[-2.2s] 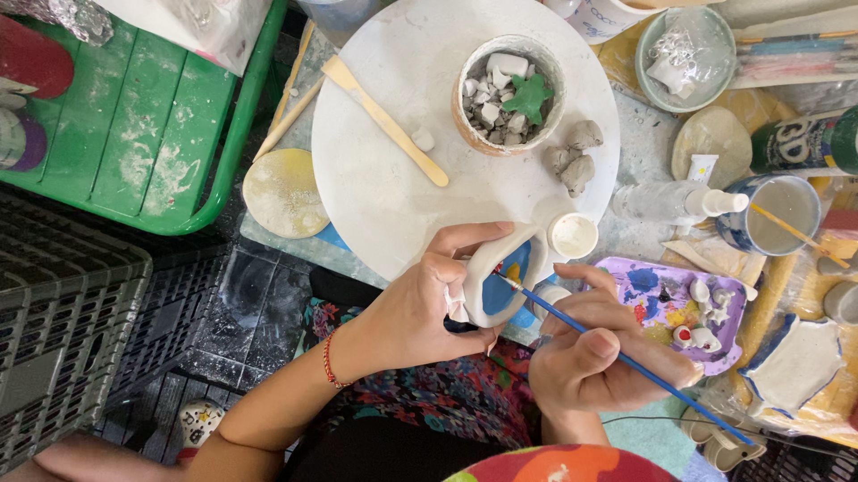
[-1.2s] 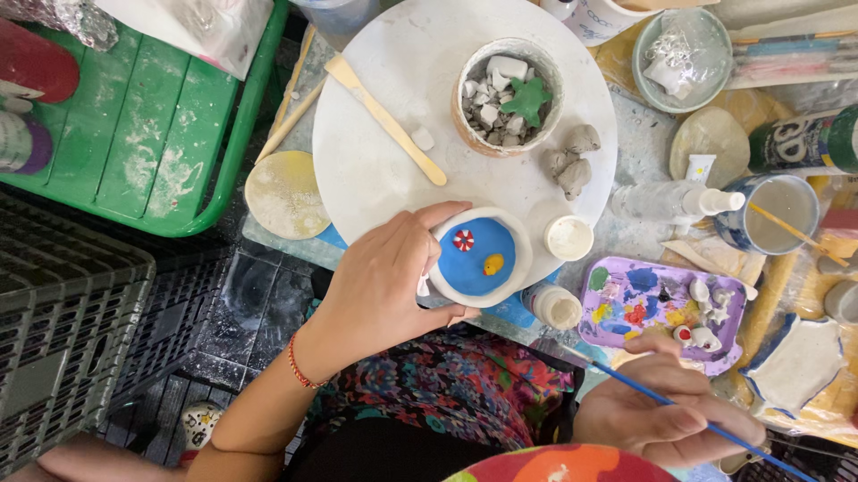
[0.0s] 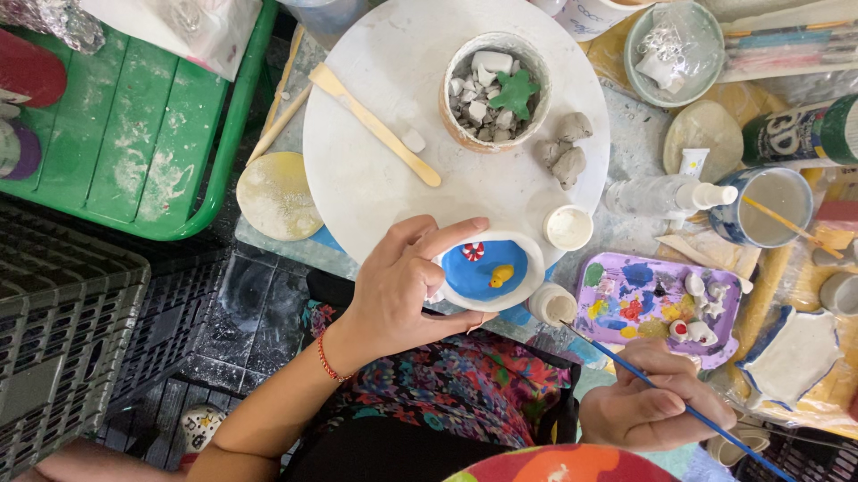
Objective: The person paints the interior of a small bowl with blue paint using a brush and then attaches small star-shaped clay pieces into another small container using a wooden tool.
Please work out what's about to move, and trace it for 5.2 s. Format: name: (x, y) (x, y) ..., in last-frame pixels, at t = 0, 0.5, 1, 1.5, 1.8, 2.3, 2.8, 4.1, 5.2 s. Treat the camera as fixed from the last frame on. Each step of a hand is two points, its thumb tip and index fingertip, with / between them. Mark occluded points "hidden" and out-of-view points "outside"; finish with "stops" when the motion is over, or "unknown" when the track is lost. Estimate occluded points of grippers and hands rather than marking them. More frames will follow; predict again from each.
thin blue paintbrush: (676, 400) (626, 370) (594, 342) (698, 360) (687, 361) (622, 339) (615, 374) (591, 338) (583, 370)
right hand: (674, 399)/(669, 379) (609, 347)/(601, 347) (571, 313)/(586, 315) (708, 360)/(678, 356) (712, 367)/(671, 355) (615, 344)/(627, 320) (600, 346)/(595, 346) (573, 311)/(581, 315) (584, 364)/(575, 350)

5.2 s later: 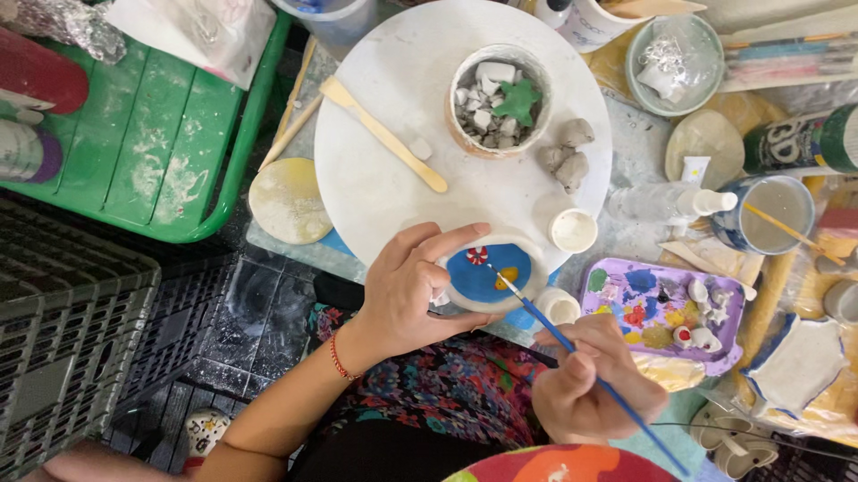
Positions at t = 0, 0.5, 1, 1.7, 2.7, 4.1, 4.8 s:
small white clay bowl with blue interior, duck and lifebuoy: (492, 272) (488, 270) (487, 270) (487, 269) (489, 270) (493, 312) (482, 366)
thin blue paintbrush: (587, 370) (563, 357) (562, 355) (557, 355) (560, 356) (644, 366) (578, 320)
left hand: (496, 312)/(440, 282) (494, 312)/(435, 280) (495, 312)/(437, 280) (495, 311)/(437, 279) (495, 311)/(436, 281) (479, 375)/(440, 285) (422, 408)/(444, 300)
right hand: (588, 363)/(579, 350) (557, 337)/(543, 340) (556, 332)/(545, 339) (551, 330)/(540, 336) (555, 333)/(544, 340) (662, 389)/(661, 358) (510, 360)/(568, 327)

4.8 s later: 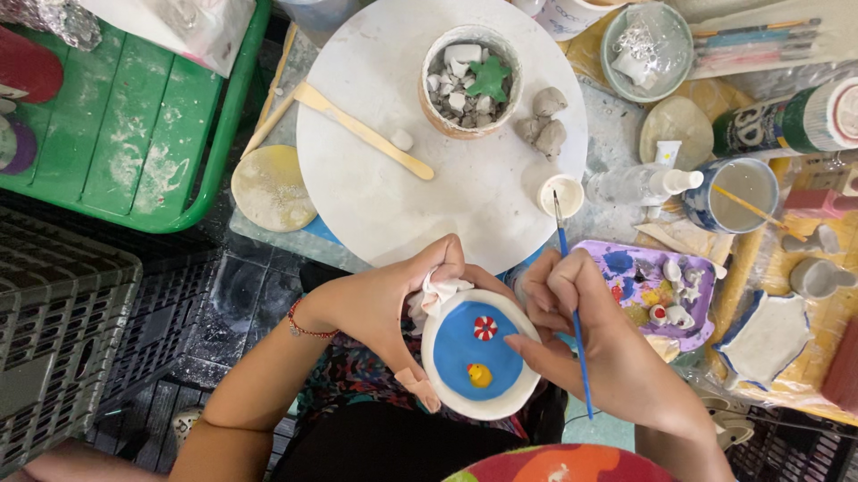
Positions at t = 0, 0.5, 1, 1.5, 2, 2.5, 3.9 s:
thin blue paintbrush: (574, 307) (565, 294) (562, 294) (562, 294) (562, 296) (561, 296) (562, 304)
left hand: (421, 396)/(441, 289) (420, 387)/(446, 281) (424, 391)/(454, 281) (424, 391)/(458, 283) (421, 390)/(452, 284) (423, 392)/(461, 285) (427, 392)/(454, 287)
right hand: (507, 348)/(565, 313) (499, 336)/(552, 300) (501, 335)/(549, 299) (501, 333)/(549, 300) (502, 336)/(547, 300) (501, 337)/(549, 302) (497, 342)/(547, 312)

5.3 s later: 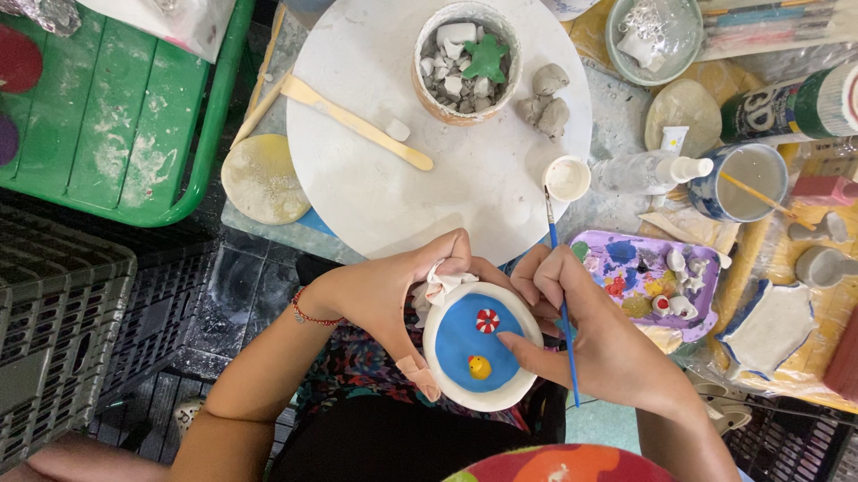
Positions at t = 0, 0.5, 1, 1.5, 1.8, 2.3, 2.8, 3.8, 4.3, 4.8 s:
small white clay bowl with blue interior, duck and lifebuoy: (483, 345) (480, 346) (480, 346) (481, 347) (481, 348) (487, 343) (505, 319) (509, 280) (513, 287) (516, 283)
thin blue paintbrush: (562, 297) (562, 298) (560, 297) (561, 298) (561, 297) (630, 316) (646, 321) (642, 358) (631, 361) (630, 357)
left hand: (427, 382)/(457, 279) (425, 389)/(452, 281) (422, 385)/(459, 280) (420, 389)/(463, 280) (423, 389)/(456, 281) (434, 389)/(448, 279) (475, 388)/(470, 278) (493, 334)/(451, 262) (501, 347)/(464, 263) (502, 344)/(464, 262)
right hand: (499, 345)/(549, 307) (498, 342)/(547, 307) (499, 341)/(550, 305) (497, 337)/(551, 307) (497, 336)/(548, 306) (577, 302)/(608, 304) (622, 340)/(628, 319) (609, 349)/(628, 328) (584, 329)/(604, 316) (589, 323)/(619, 317)

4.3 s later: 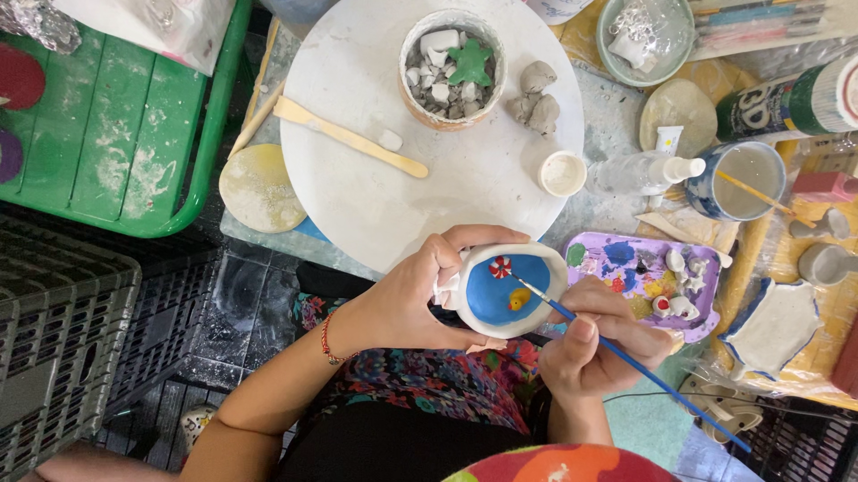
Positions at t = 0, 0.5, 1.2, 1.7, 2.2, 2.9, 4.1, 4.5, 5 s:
thin blue paintbrush: (629, 361) (628, 358) (619, 380) (641, 386) (613, 386) (585, 376) (594, 382) stops
right hand: (581, 330)/(601, 317) (586, 324)/(616, 317) (584, 350)/(595, 335) (597, 357)/(614, 333) (588, 370)/(602, 347) (574, 368)/(599, 360) (560, 356)/(576, 338) (557, 355)/(585, 339) (573, 365)/(598, 353)

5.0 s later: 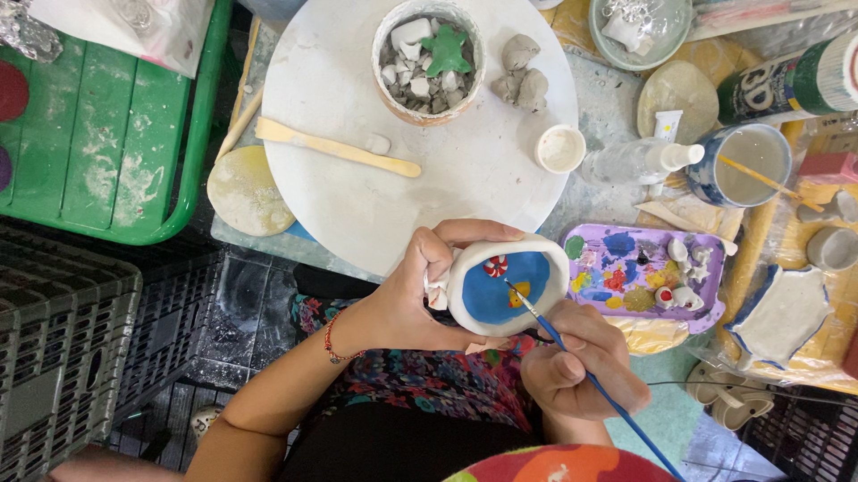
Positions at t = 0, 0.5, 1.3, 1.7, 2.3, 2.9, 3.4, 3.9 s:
thin blue paintbrush: (594, 379) (585, 373) (589, 375) (590, 375) (583, 372) (578, 370) stops
right hand: (569, 359)/(596, 346) (552, 354)/(582, 337) (553, 355)/(583, 333) (555, 356)/(590, 339) (550, 352)/(584, 334) (559, 362)/(593, 347) stops

